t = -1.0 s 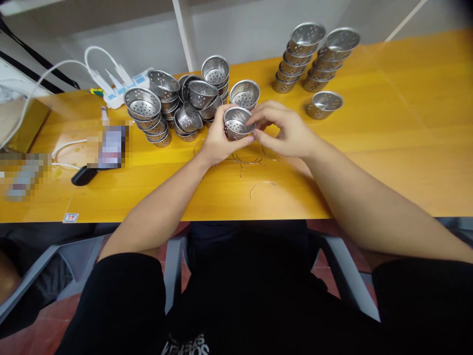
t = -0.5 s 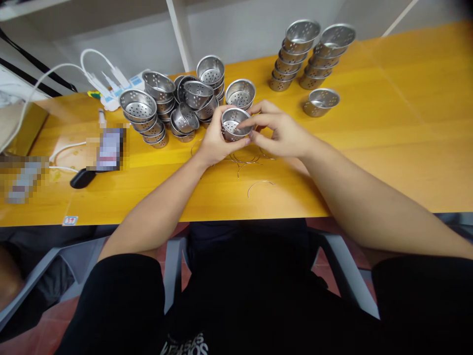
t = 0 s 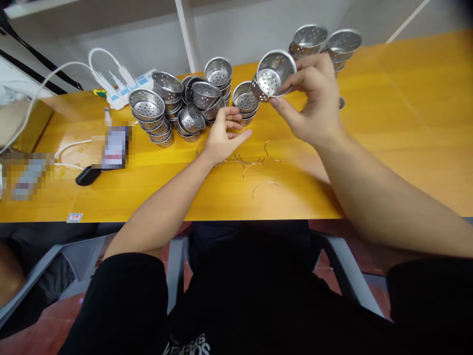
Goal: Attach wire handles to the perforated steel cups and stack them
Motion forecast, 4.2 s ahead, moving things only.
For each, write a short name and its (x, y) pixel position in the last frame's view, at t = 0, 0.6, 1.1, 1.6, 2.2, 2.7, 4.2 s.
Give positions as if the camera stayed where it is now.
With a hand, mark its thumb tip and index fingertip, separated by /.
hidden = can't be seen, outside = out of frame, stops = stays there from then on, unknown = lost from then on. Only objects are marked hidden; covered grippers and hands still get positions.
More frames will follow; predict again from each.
perforated steel cup: (272, 75) (246, 91) (249, 89) (249, 90) (238, 94) (236, 90) (236, 90)
short stack of steel cups: (245, 102) (245, 102) (245, 102) (244, 113) (240, 111) (241, 112) (243, 105)
left hand: (248, 132)/(239, 110) (246, 134)/(241, 111) (247, 136)/(240, 108) (246, 135)/(241, 114) (246, 139)/(244, 121) (245, 137)/(241, 114) (250, 145)/(253, 140)
right hand: (268, 106)/(272, 94) (243, 120)/(243, 87) (243, 118)/(244, 94) (242, 119)/(240, 93) (236, 121)/(242, 80) (243, 127)/(244, 101) (323, 95)/(354, 69)

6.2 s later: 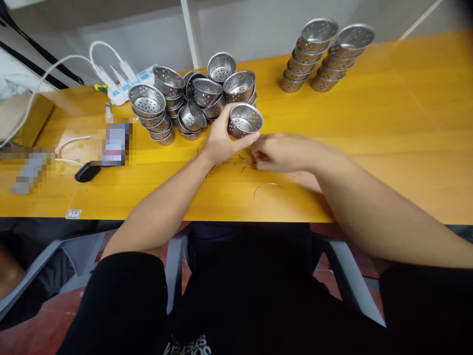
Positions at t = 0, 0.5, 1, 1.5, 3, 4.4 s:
thin curved wire handle: hidden hidden hidden hidden (262, 108) (269, 101)
left hand: (260, 132)/(247, 108) (253, 140)/(246, 107) (253, 144)/(248, 110) (253, 145)/(248, 110) (255, 141)/(245, 106) (246, 139)/(244, 104)
right hand: (261, 160)/(259, 162) (253, 168)/(259, 161) (264, 166)/(262, 169) (262, 169)/(261, 171) (259, 113)/(260, 115) (265, 101)/(268, 106)

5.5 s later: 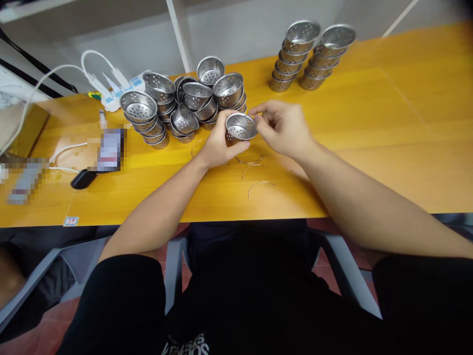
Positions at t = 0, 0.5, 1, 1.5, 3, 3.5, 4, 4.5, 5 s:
perforated steel cup: (240, 129) (242, 131) (241, 130) (243, 132) (236, 130) (233, 127) (236, 127) (235, 125) (260, 93)
thin curved wire handle: (249, 114) (249, 116) (249, 116) (248, 123) (238, 133) hidden hidden hidden hidden
left hand: (245, 149)/(239, 116) (246, 150)/(241, 118) (249, 147)/(242, 118) (258, 153)/(244, 122) (251, 144)/(240, 118) (251, 139)/(236, 114) (247, 146)/(237, 114) (248, 145)/(235, 113) (248, 142)/(239, 118)
right hand: (241, 123)/(246, 118) (239, 124)/(248, 122) (241, 123)/(249, 121) (238, 127)/(247, 128) (242, 143)/(245, 121) (241, 143)/(233, 135) (239, 149)/(227, 135) (238, 149)/(231, 135) (252, 124)/(256, 107)

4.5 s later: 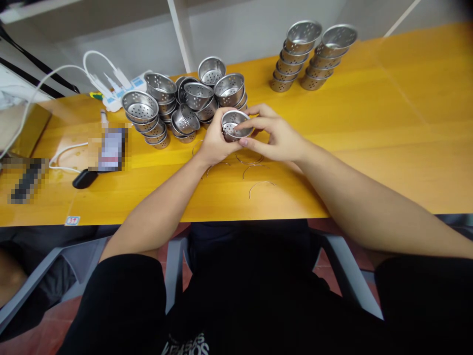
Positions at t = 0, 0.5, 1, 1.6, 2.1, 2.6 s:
perforated steel cup: (236, 125) (261, 94) (259, 111) (258, 109) (256, 102) (256, 102)
left hand: (249, 146)/(236, 114) (249, 142)/(240, 118) (245, 141)/(243, 127) (243, 141)/(243, 131) stops
right hand: (239, 149)/(232, 135) (253, 125)/(258, 107) (252, 119)/(264, 114) (251, 119)/(259, 116) (258, 111)/(269, 103) (259, 107)/(271, 110)

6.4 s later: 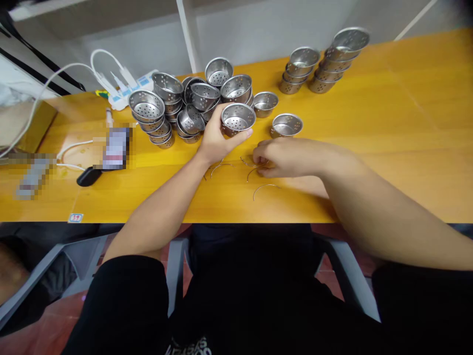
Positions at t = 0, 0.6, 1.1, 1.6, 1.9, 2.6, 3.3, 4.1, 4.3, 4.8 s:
perforated steel cup: (237, 120) (242, 122) (237, 119) (234, 120) (236, 115) (242, 129) (245, 131) stops
thin curved wire handle: (253, 164) (253, 165) (252, 153) (255, 135) (255, 129) (256, 115) (256, 119) (253, 128) (249, 132) (248, 134)
left hand: (247, 137)/(237, 106) (248, 143)/(237, 104) (245, 139)/(233, 102) (248, 135)/(235, 102) (248, 127)/(236, 94) (252, 144)/(240, 112) (255, 154)/(247, 113) (257, 144)/(248, 123) (258, 149)/(248, 122) (255, 148)/(248, 122)
right hand: (263, 170)/(264, 169) (264, 173)/(263, 176) (261, 163)/(262, 159) (253, 142)/(255, 144) (255, 132)/(254, 137) (251, 114)/(255, 116) (243, 123)/(246, 115) (256, 136)/(258, 130) (252, 137)/(260, 129) (248, 143)/(258, 134)

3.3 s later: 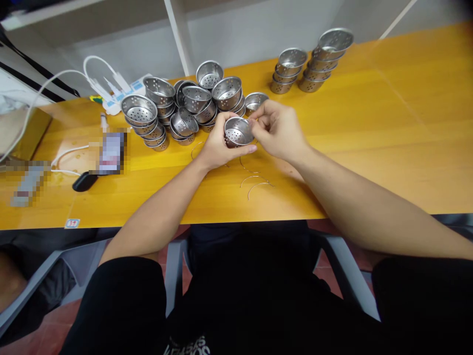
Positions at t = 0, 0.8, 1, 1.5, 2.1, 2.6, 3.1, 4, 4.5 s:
perforated steel cup: (238, 132) (235, 132) (236, 133) (237, 133) (233, 128) (233, 126) (266, 89) (259, 97) (259, 97)
perforated steel cup: (275, 124) (275, 124) (275, 124) (275, 124) (275, 124) (275, 124) (275, 124) (275, 124) (242, 140)
thin curved wire handle: (248, 120) (243, 129) (239, 133) (238, 135) hidden hidden hidden hidden hidden
left hand: (248, 154)/(239, 114) (249, 144)/(240, 124) (250, 149)/(240, 123) (249, 148)/(241, 123) (245, 144)/(232, 115) (251, 138)/(234, 109) (244, 139)/(239, 121) (243, 143)/(241, 125) (252, 158)/(246, 123)
right hand: (235, 124)/(238, 117) (245, 136)/(249, 131) (242, 137)/(250, 130) (238, 144)/(249, 135) (241, 133)/(231, 130) (230, 151)/(233, 134) (264, 99)/(262, 97) (260, 134)/(271, 110) (235, 159)/(237, 132)

